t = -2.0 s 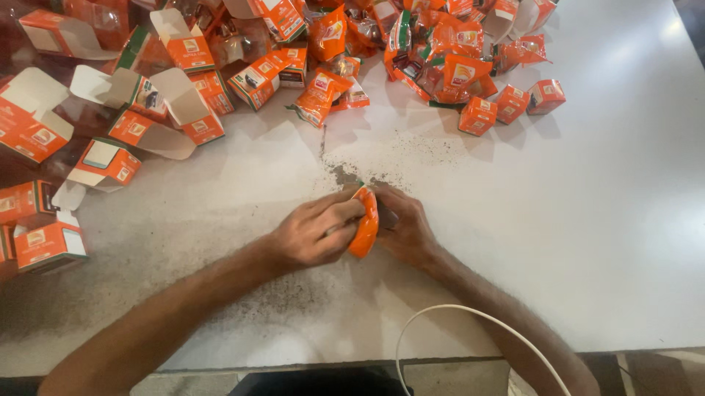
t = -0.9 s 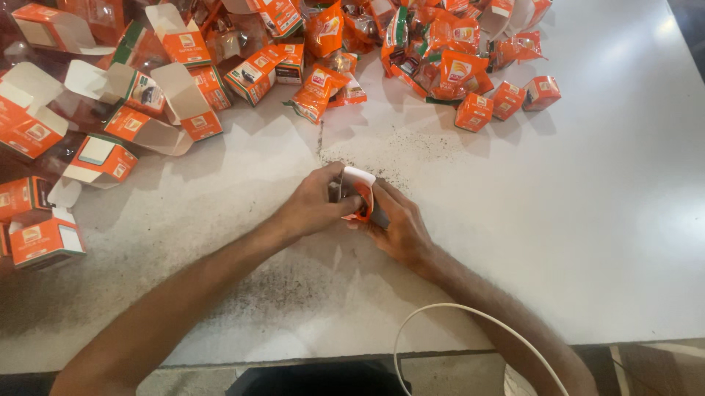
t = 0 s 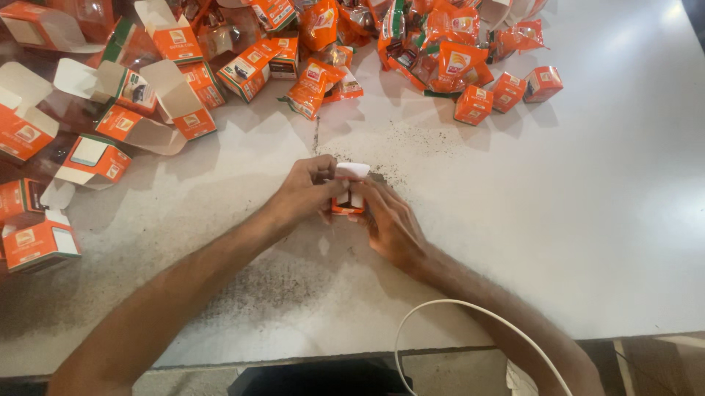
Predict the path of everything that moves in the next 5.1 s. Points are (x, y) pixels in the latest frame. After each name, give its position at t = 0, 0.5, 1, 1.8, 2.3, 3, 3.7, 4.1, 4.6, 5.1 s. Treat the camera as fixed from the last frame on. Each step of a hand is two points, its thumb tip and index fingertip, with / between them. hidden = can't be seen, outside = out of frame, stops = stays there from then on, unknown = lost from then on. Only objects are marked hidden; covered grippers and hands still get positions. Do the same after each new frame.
small orange carton: (349, 195) (357, 197) (351, 195) (465, 120) stops
small orange carton: (191, 117) (191, 117) (191, 117) (363, 185) (359, 194) (366, 197) (350, 193) (353, 198) stops
orange plastic pouch: (311, 87) (311, 87) (311, 87) (318, 77) (314, 177) (362, 198) (348, 197) hidden hidden hidden
left hand: (344, 184)/(348, 183) (349, 210)/(350, 196) (327, 215)/(336, 195) (331, 90)/(316, 54) (316, 187)/(309, 175) (354, 193)/(349, 173) (337, 185)/(349, 181) (348, 208)/(357, 186) (347, 213)/(351, 194) (346, 217)/(352, 199)
right hand: (354, 214)/(352, 188) (351, 216)/(372, 192) (360, 208)/(360, 185) (358, 205)/(371, 173) (356, 215)/(366, 182) (354, 219)/(367, 180) (360, 217)/(353, 179) (355, 216)/(367, 186) (351, 216)/(367, 190) (351, 217)/(365, 178)

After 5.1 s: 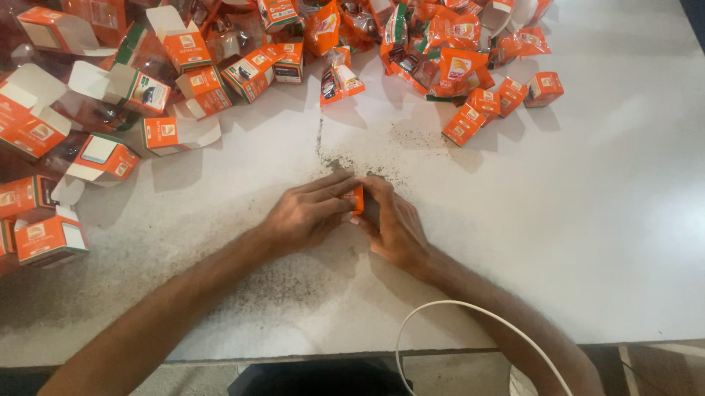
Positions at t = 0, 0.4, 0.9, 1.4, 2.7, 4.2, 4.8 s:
small orange carton: (464, 124) (464, 124) (464, 124) (464, 124) (464, 124) (464, 124) (556, 124)
small orange carton: (355, 199) (412, 150) (438, 126) (438, 126) (438, 126) (438, 126) (524, 130)
small orange carton: (166, 133) (166, 133) (395, 171) (360, 186) (346, 198) (351, 205) (499, 119)
small orange carton: (484, 102) (484, 102) (484, 102) (484, 102) (484, 102) (484, 102) (504, 94)
small orange carton: (511, 95) (511, 95) (511, 95) (511, 95) (511, 95) (511, 95) (524, 75)
orange plastic pouch: (339, 78) (339, 78) (339, 78) (340, 131) (347, 200) hidden hidden
left hand: (347, 217)/(352, 199) (243, 168)/(241, 127) (359, 190)/(377, 131) (339, 147)/(344, 130) (342, 191)/(339, 181) (339, 222)/(337, 214) (282, 109)/(274, 85)
right hand: (352, 218)/(366, 178) (385, 180)/(407, 143) (383, 193)/(400, 150) (365, 201)/(369, 170) (348, 221)/(369, 176) (346, 221)/(362, 181) (449, 138)/(481, 96)

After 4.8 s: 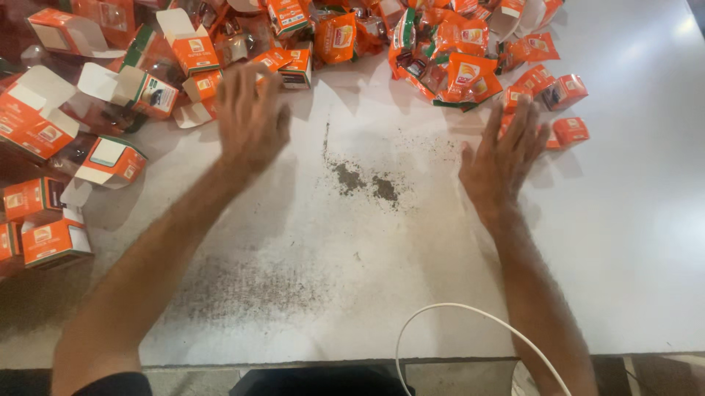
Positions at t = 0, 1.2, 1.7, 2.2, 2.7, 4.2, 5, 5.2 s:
small orange carton: (567, 133) (598, 133) stops
small orange carton: (534, 137) (556, 142) stops
small orange carton: (509, 126) (524, 131) stops
small orange carton: (262, 68) (369, 184) (367, 193) (358, 192) (356, 196) (495, 119) stops
small orange carton: (295, 68) (295, 68) (295, 68) (295, 68) (295, 68) (385, 163) (364, 187) (362, 184)
orange plastic pouch: (336, 38) (337, 147) (364, 201) (356, 195) hidden hidden hidden hidden
left hand: (289, 114)/(281, 89) (341, 162)/(339, 139) (367, 212)/(365, 182) (354, 185)/(349, 171) (349, 184)/(346, 183) (327, 159)/(340, 115) (351, 205)/(360, 179) (359, 197)/(357, 181)
right hand: (456, 144)/(490, 103) (365, 211)/(377, 178) (360, 217)/(369, 187) (356, 217)/(373, 179) (356, 216)/(362, 192) (382, 181)/(391, 155) (366, 209)/(366, 181) (359, 207)/(363, 177)

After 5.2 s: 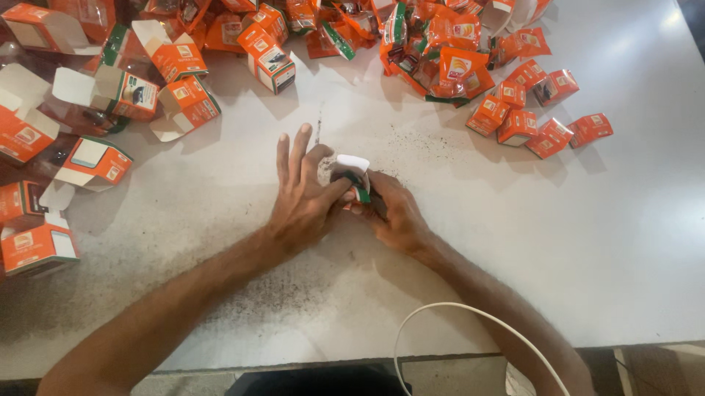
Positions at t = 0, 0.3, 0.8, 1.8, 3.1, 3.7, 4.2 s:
small orange carton: (355, 184) (349, 185) (349, 189) (352, 195) (464, 104) stops
small orange carton: (267, 59) (267, 59) (267, 59) (267, 59) (384, 168) (366, 200) (355, 194)
orange plastic pouch: (332, 41) (332, 41) (332, 41) (332, 41) (337, 70) (357, 202) (353, 199)
left hand: (352, 196)/(350, 180) (343, 183)/(330, 155) (334, 179)/(343, 177) (341, 219)/(351, 196) (350, 116)/(349, 93) (339, 211)/(349, 195) (350, 199)/(350, 185)
right hand: (352, 206)/(356, 176) (353, 207)/(365, 169) (355, 208)/(353, 177) (357, 207)/(358, 192) (375, 191)/(389, 152) (361, 209)/(356, 175) (350, 216)/(359, 177)

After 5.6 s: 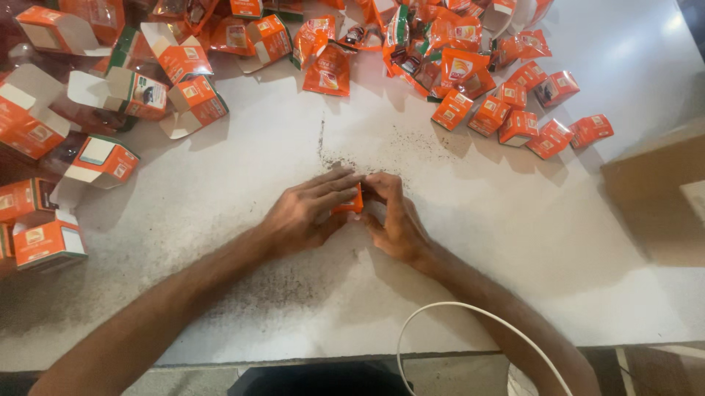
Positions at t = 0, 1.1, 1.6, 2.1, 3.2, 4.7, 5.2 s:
small orange carton: (518, 128) (518, 128) (518, 128) (518, 128) (518, 128) (540, 130) (540, 127)
small orange carton: (489, 116) (489, 116) (489, 116) (489, 116) (489, 116) (523, 109) (530, 99)
small orange carton: (452, 110) (452, 110) (452, 110) (452, 110) (452, 110) (497, 94) (504, 87)
small orange carton: (351, 198) (508, 117) stops
small orange carton: (198, 103) (333, 171) (373, 186) (369, 201) (360, 190) (467, 121) (477, 114)
small orange carton: (183, 61) (183, 61) (183, 61) (183, 61) (183, 61) (190, 65) (391, 162)
small orange carton: (512, 96) (512, 96) (512, 96) (512, 96) (512, 96) (529, 90) (541, 82)
small orange carton: (528, 77) (528, 77) (528, 77) (528, 77) (528, 77) (531, 71) (538, 60)
orange plastic pouch: (328, 72) (328, 72) (330, 60) (360, 200) (355, 189) hidden hidden
left hand: (350, 220)/(354, 195) (317, 169)/(337, 151) (346, 70)/(345, 50) (352, 218)/(363, 204) (353, 191)/(354, 181) (262, 96)/(243, 62) (352, 148)/(387, 120)
right hand: (356, 212)/(375, 180) (361, 199)/(382, 149) (365, 209)/(373, 176) (357, 218)/(358, 181) (358, 211)/(363, 179) (452, 137)/(477, 97) (377, 184)/(388, 151)

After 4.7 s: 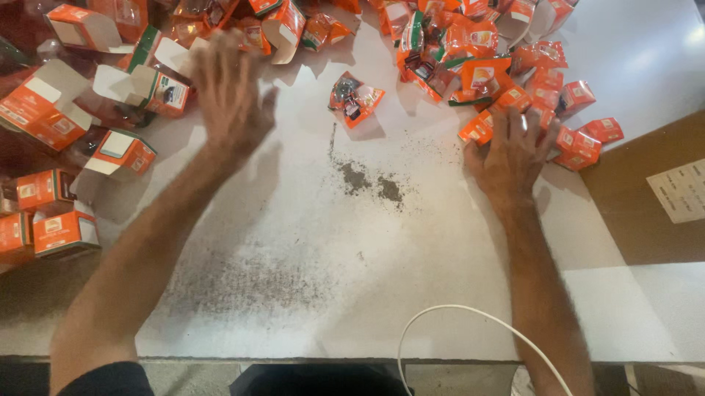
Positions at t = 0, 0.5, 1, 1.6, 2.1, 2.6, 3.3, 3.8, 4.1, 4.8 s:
small orange carton: (207, 64) (400, 168) (392, 188) (381, 193) (365, 190) (363, 188) (372, 190) (381, 193) (494, 125) (485, 129)
orange plastic pouch: (354, 99) (354, 99) (359, 137) (381, 198) (367, 193) hidden hidden hidden hidden hidden
small orange carton: (283, 26) (283, 26) (283, 26) (283, 26) (283, 26) (283, 26) (283, 26) (283, 26) (283, 26) (335, 48)
left hand: (275, 97)/(258, 63) (362, 152)/(399, 125) (357, 147)/(357, 133) (373, 204)/(376, 190) (372, 183)/(359, 179) (366, 183)/(363, 181) (364, 198)/(365, 190) (375, 214)/(378, 190) outside (292, 11)/outside
right hand: (463, 144)/(490, 105) (385, 188)/(398, 156) (383, 204)/(392, 178) (367, 217)/(377, 195) (365, 210)/(381, 178) (363, 206)/(371, 184) (365, 208)/(385, 179) (374, 207)/(381, 164) (425, 168)/(467, 122) (409, 169)/(431, 126)

